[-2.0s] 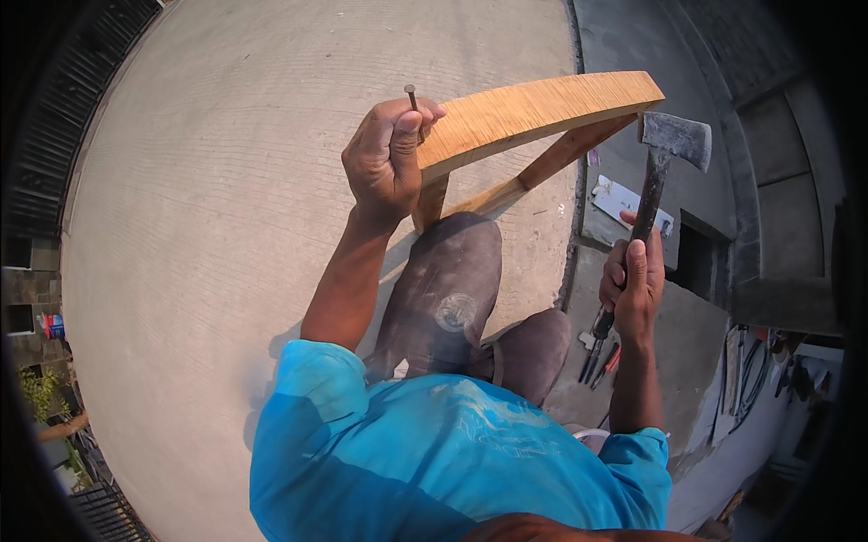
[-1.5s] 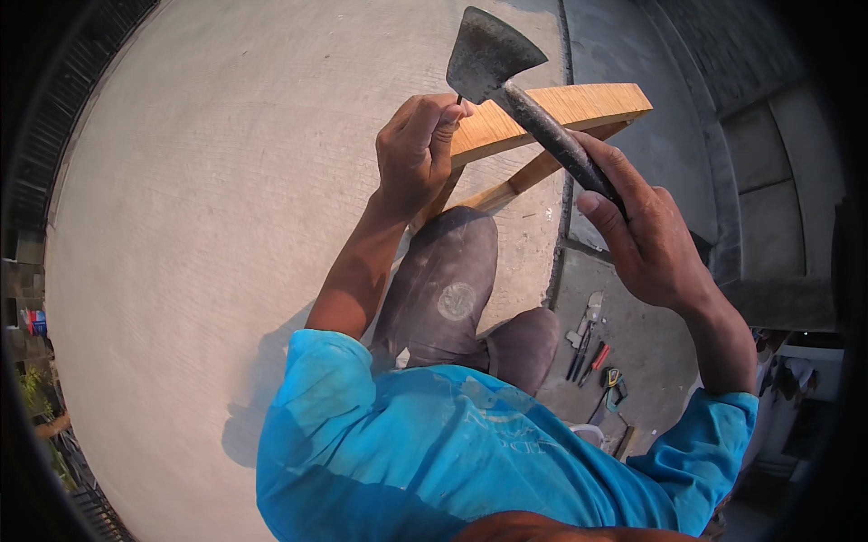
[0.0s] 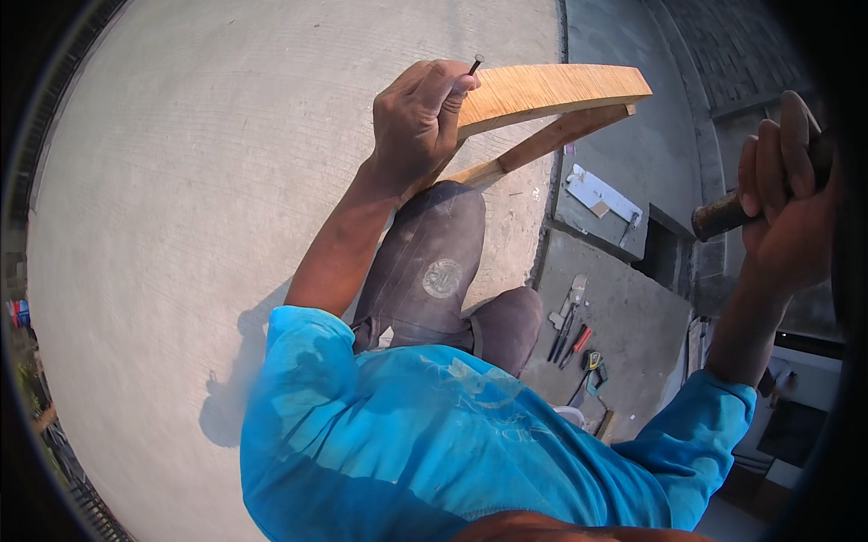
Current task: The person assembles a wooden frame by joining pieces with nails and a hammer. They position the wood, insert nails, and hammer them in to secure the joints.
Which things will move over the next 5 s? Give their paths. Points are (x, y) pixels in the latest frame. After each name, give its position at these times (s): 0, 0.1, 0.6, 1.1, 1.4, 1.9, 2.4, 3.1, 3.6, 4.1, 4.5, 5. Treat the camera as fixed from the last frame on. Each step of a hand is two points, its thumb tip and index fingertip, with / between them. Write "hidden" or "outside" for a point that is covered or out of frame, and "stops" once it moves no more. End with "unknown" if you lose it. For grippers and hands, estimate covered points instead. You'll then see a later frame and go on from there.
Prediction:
wooden frame with curved top rail: (532, 108) (516, 105) (532, 101) (535, 96) (526, 100) (475, 94) (489, 122) (529, 138) (577, 147) (577, 138) (575, 130) (572, 126)
hatchet-style hammer with dark handle: (780, 183) (666, 87) (636, 205) (519, 227) (523, 227) (409, 210) (441, 210) (529, 233) (568, 247) (644, 211) (658, 213) (659, 213)
long metal nail: (475, 66) (461, 66) (446, 77) (411, 72) (409, 67) (352, 62) (407, 106) (545, 151) (597, 172) (621, 197) (633, 206) (633, 200)
left hand: (464, 77)/(471, 81) (453, 77)/(457, 77) (477, 123)/(441, 51) (461, 129)/(433, 92) (385, 81)/(416, 71) (393, 79)/(425, 79) (459, 126)/(477, 108) (574, 182)/(574, 153) (592, 178)/(587, 150) (592, 146)/(604, 148) (599, 148)/(597, 141) (594, 147)/(591, 139)
right hand: (799, 154)/(756, 135) (636, 148)/(624, 150) (607, 208)/(607, 197) (510, 200)/(512, 212) (507, 204)/(519, 215) (435, 172)/(405, 186) (441, 181)/(435, 189) (520, 198)/(511, 206) (560, 222)/(558, 236) (627, 186)/(631, 183) (648, 190)/(652, 185) (646, 189)/(652, 181)

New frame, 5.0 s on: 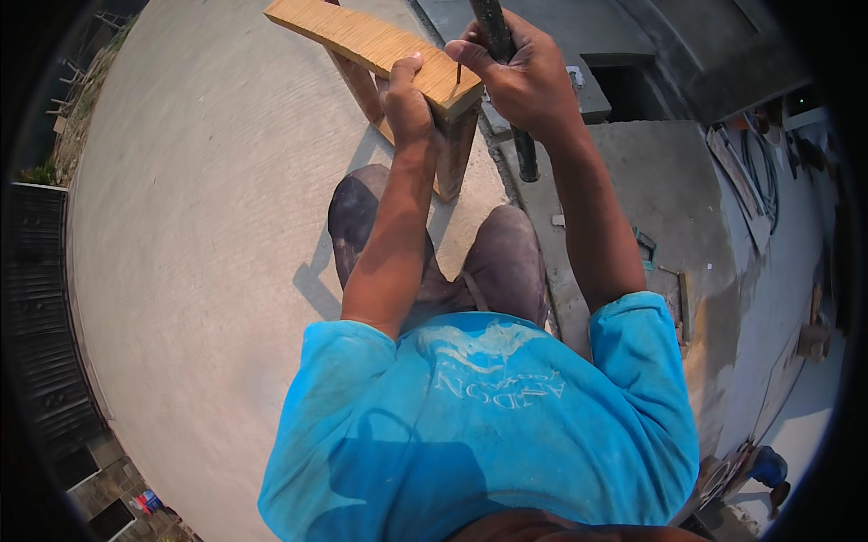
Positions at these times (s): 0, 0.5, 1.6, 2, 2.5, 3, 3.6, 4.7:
wooden frame with curved top rail: (380, 57) (385, 69) (388, 46) (398, 37) (439, 56) (400, 52) (394, 60) (356, 89)
hatchet-style hammer with dark handle: (503, 57) (498, 159) (498, 117) (498, 108) (487, 61) (507, 89) (552, 90) (535, 61)
long metal nail: (458, 70) (428, 68) (478, 38) (472, 31) (433, 45) (472, 47) (530, 60) (500, 3)
left hand: (409, 56)/(418, 48) (388, 66)/(407, 59) (484, 42)/(484, 55) (479, 37)/(472, 55) (420, 23)/(445, 26) (318, 38)/(300, 45) (317, 28)/(311, 17) (217, 124)/(235, 89)
right hand: (456, 48)/(465, 34) (448, 176)/(486, 138) (439, 138)/(480, 115) (423, 133)/(487, 90) (420, 106)/(503, 50) (444, 101)/(495, 73) (497, 101)/(527, 68) (504, 52)/(504, 32)

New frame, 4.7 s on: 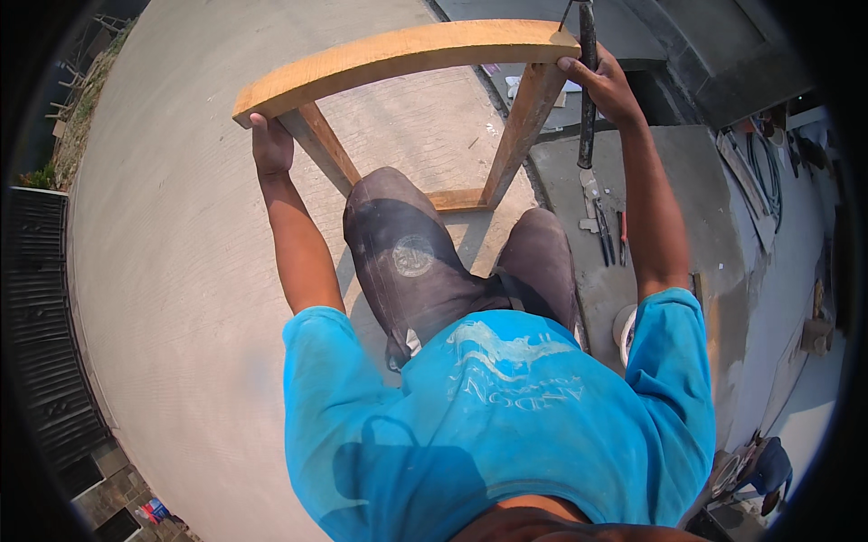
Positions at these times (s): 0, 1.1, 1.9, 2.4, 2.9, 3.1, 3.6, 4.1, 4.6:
wooden frame with curved top rail: (414, 88) (415, 98) (425, 92) (424, 86) (420, 90) (429, 86) (429, 80) (417, 88) (428, 116)
hatchet-style hammer with dark handle: (589, 75) (592, 71) (574, 104) (576, 99) (574, 68) (582, 72) (569, 76) (569, 51) (575, 70)
long metal nail: (564, 16) (568, 15) hidden hidden (548, 18) (548, 15) (546, 10) (543, 4) hidden
left hand: (254, 116)/(270, 81) (316, 78)/(296, 70) (310, 70)/(298, 65) (295, 81)/(291, 66) (283, 72)/(297, 61) (284, 72)/(301, 63) (278, 76)/(294, 65) (286, 71)/(292, 47) (333, 53)/(306, 37)
right hand: (563, 63)/(557, 43) (569, 57)/(566, 48) (551, 46)/(549, 41) (551, 50)/(548, 38) (550, 47)/(546, 37) (551, 45)/(548, 35) (544, 45)/(541, 35) (547, 37)/(546, 29) (549, 20)/(544, 16)

